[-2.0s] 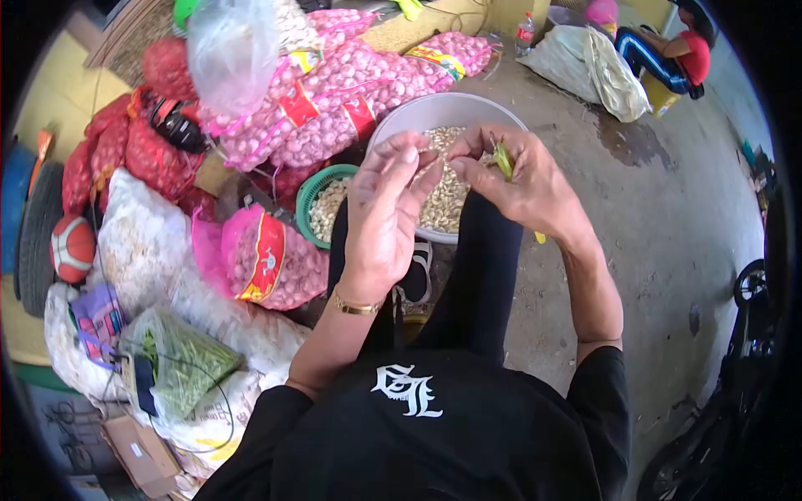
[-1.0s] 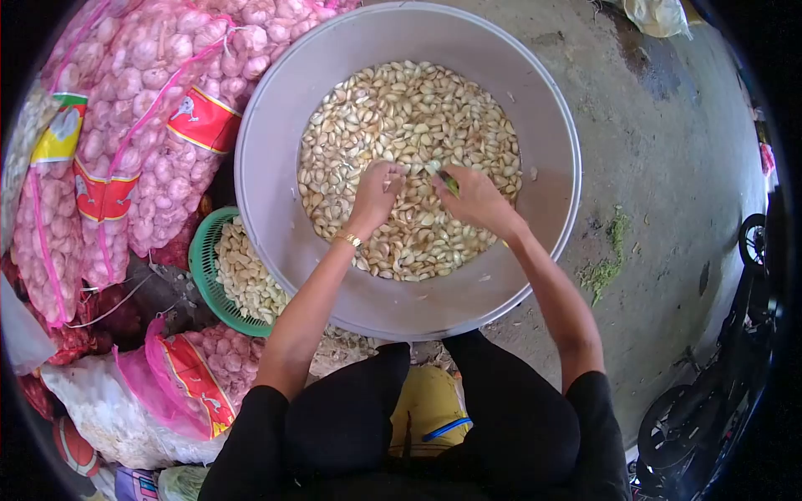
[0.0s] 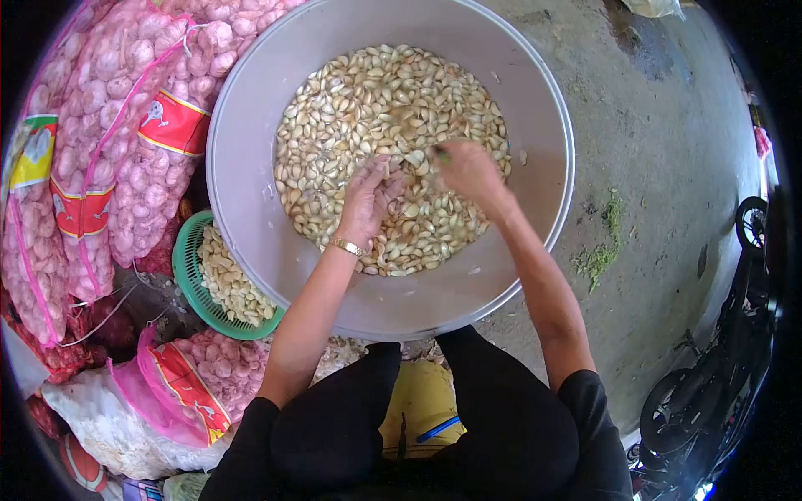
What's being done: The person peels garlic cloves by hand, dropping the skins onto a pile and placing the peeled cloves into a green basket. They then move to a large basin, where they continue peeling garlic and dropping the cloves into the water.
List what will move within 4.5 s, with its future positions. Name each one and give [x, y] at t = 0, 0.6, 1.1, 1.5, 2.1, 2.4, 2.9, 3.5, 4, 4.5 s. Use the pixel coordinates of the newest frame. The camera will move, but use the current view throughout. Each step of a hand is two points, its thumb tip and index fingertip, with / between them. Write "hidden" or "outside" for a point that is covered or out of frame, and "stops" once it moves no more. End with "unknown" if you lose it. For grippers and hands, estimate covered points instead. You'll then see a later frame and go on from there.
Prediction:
small yellow-handled knife: [451, 160] [503, 165] [410, 181] [436, 138] [394, 90] [420, 153] [401, 147] [398, 140] [401, 163] [421, 175]
handful of garlic cloves: [385, 187] [382, 190] [378, 194] [352, 196] [347, 182] [355, 183] [362, 205] stops
left hand: [382, 164]/[389, 158] [379, 173]/[388, 172] [373, 169]/[380, 172] [347, 169]/[356, 172] [335, 169]/[350, 166] [339, 167]/[358, 164] [355, 186]/[359, 187] [353, 189]/[354, 179] [348, 185]/[354, 183] [349, 183]/[356, 180]
right hand: [443, 169]/[444, 156] [487, 155]/[490, 149] [386, 182]/[394, 179] [404, 129]/[415, 109] [394, 93]/[387, 82] [372, 130]/[379, 127] [384, 144]/[386, 139] [382, 151]/[386, 134] [385, 160]/[385, 148] [379, 159]/[388, 155]

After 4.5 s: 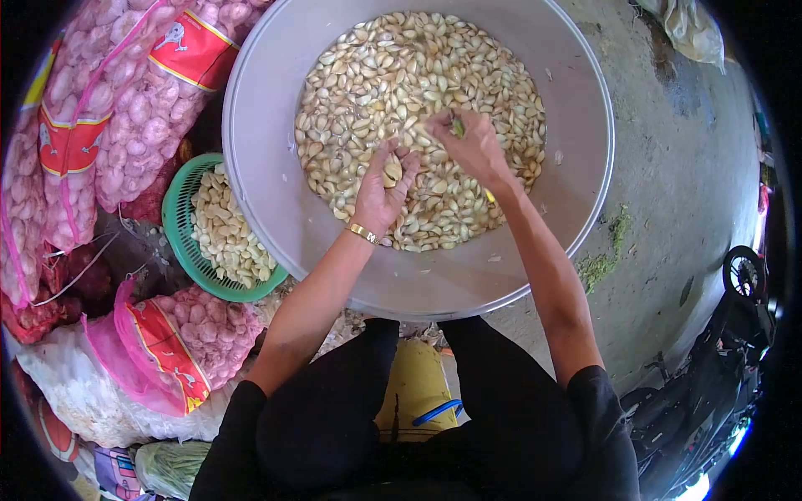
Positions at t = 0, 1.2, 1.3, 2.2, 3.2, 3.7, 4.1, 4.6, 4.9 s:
small yellow-handled knife: [470, 153] [486, 174] [484, 176] [485, 180] [473, 166] [451, 182] [466, 195] [431, 221] [413, 157]
handful of garlic cloves: [392, 170] [400, 172] [404, 178] [408, 171] [395, 161] [360, 151] [338, 206] [395, 225] [356, 212]
left hand: [386, 145]/[393, 144] [407, 152]/[403, 145] [418, 155]/[415, 146] [411, 149]/[413, 146] [382, 138]/[390, 140] [348, 127]/[361, 116] [321, 182]/[330, 178] [398, 189]/[403, 189] [338, 186]/[352, 191]
right hand: [430, 128]/[436, 125] [448, 146]/[450, 143] [449, 142]/[449, 139] [441, 152]/[441, 150] [435, 162]/[443, 157] [435, 179]/[433, 166] [442, 194]/[439, 175] [408, 214]/[413, 197] [393, 154]/[393, 142]

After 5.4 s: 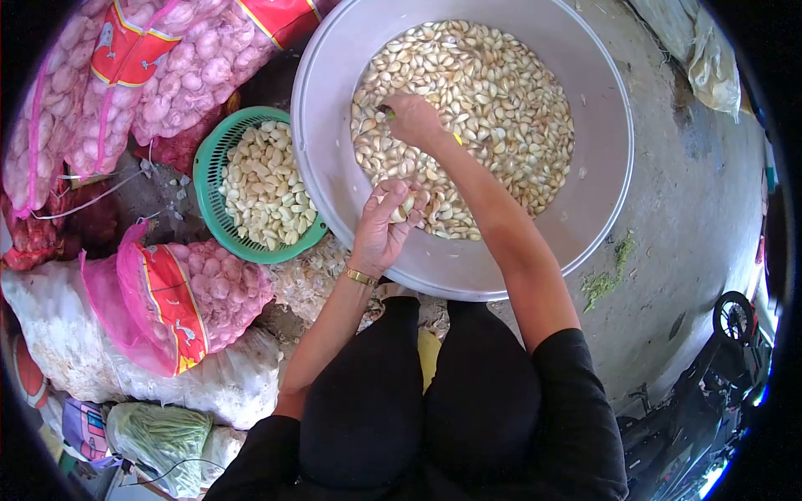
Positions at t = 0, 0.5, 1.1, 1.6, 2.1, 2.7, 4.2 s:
small yellow-handled knife: [414, 121] [427, 125] [485, 177] [447, 176] [370, 105] [468, 183] [464, 225]
handful of garlic cloves: [400, 205] [399, 203] [393, 186] [397, 199] [392, 204] [400, 200] [418, 221]
left hand: [398, 187]/[400, 185] [388, 177]/[405, 174] [374, 163]/[393, 160] [382, 164]/[399, 169] [379, 172]/[399, 177] [385, 170]/[405, 173] [415, 187]/[430, 192]
right hand: [392, 121]/[383, 107] [405, 121]/[393, 106] [433, 149]/[436, 149] [408, 170]/[415, 168] [362, 110]/[361, 91] [435, 172]/[429, 159] [433, 230]/[440, 214]

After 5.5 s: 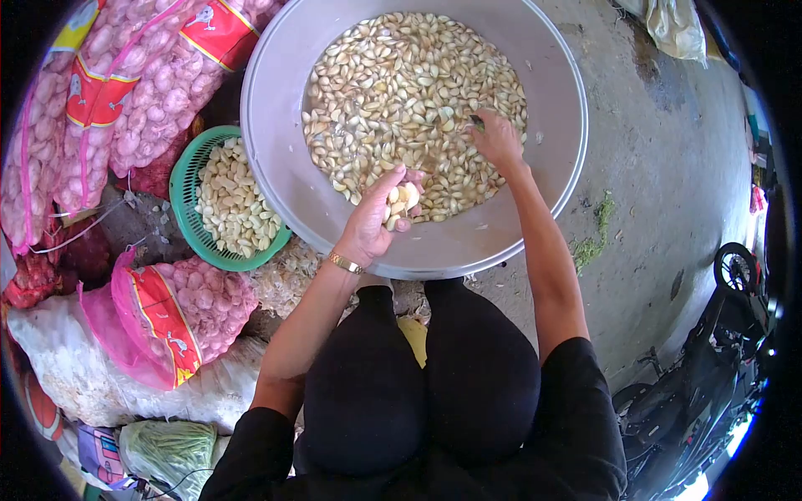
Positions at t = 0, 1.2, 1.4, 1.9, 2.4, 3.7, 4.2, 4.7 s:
small yellow-handled knife: [485, 127] hidden hidden outside [153, 480] [137, 422] [149, 427] [173, 459]
handful of garlic cloves: [401, 203] outside hidden outside [141, 456] [159, 435] [162, 432] [151, 442]

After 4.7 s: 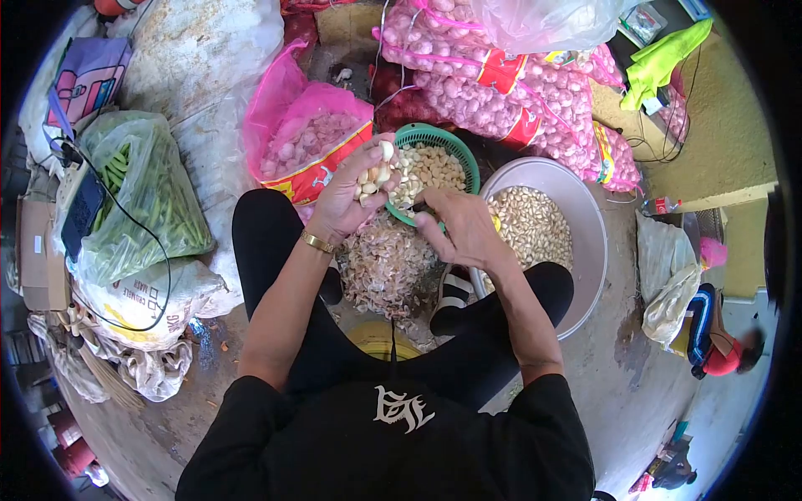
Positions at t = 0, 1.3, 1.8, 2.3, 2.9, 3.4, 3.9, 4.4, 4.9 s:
small yellow-handled knife: [470, 218] [462, 182] [455, 181] [454, 191] [455, 197] [451, 184] [450, 199] [452, 185] [441, 185]
handful of garlic cloves: [375, 177] [388, 168] [386, 168] [382, 166] [385, 171] [386, 172] [373, 171] [391, 190] [392, 187]
left hand: [374, 150]/[390, 140] [409, 159]/[410, 148] [409, 165]/[408, 154] [407, 163]/[409, 152] [408, 165]/[411, 157] [408, 166]/[411, 153] [370, 148]/[380, 148] [401, 160]/[411, 164] [382, 144]/[403, 161]
right hand: [409, 226]/[429, 207] [425, 164]/[427, 157] [423, 163]/[425, 159] [420, 165]/[425, 161] [425, 164]/[424, 163] [421, 162]/[423, 162] [409, 206]/[410, 200] [411, 181]/[415, 163] [410, 178]/[409, 158]

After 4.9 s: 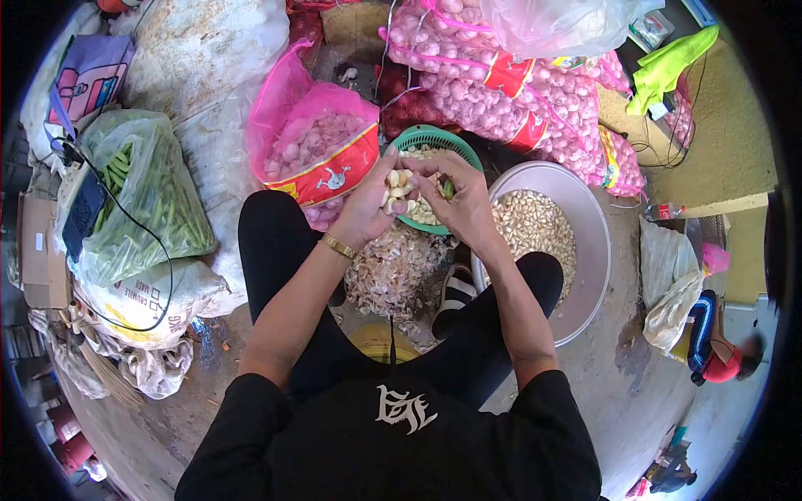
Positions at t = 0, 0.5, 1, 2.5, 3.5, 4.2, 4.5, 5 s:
small yellow-handled knife: [449, 192] [437, 192] [458, 206] [468, 200] [465, 206] [467, 214] hidden hidden
handful of garlic cloves: [399, 192] [402, 200] [404, 199] [403, 202] [401, 199] [403, 201] [411, 202] [415, 206]
left hand: [388, 148]/[410, 165] [394, 154]/[422, 170] [409, 164]/[421, 162] [421, 169]/[428, 175] [414, 162]/[423, 185] [418, 168]/[423, 183] [420, 173]/[426, 176] [426, 174]/[437, 170]
right hand: [417, 184]/[416, 163] [406, 191]/[411, 173] [424, 162]/[428, 161] [439, 165]/[442, 172] [432, 180]/[432, 175] [431, 184]/[433, 194] [440, 173]/[444, 182] [442, 180]/[445, 177]

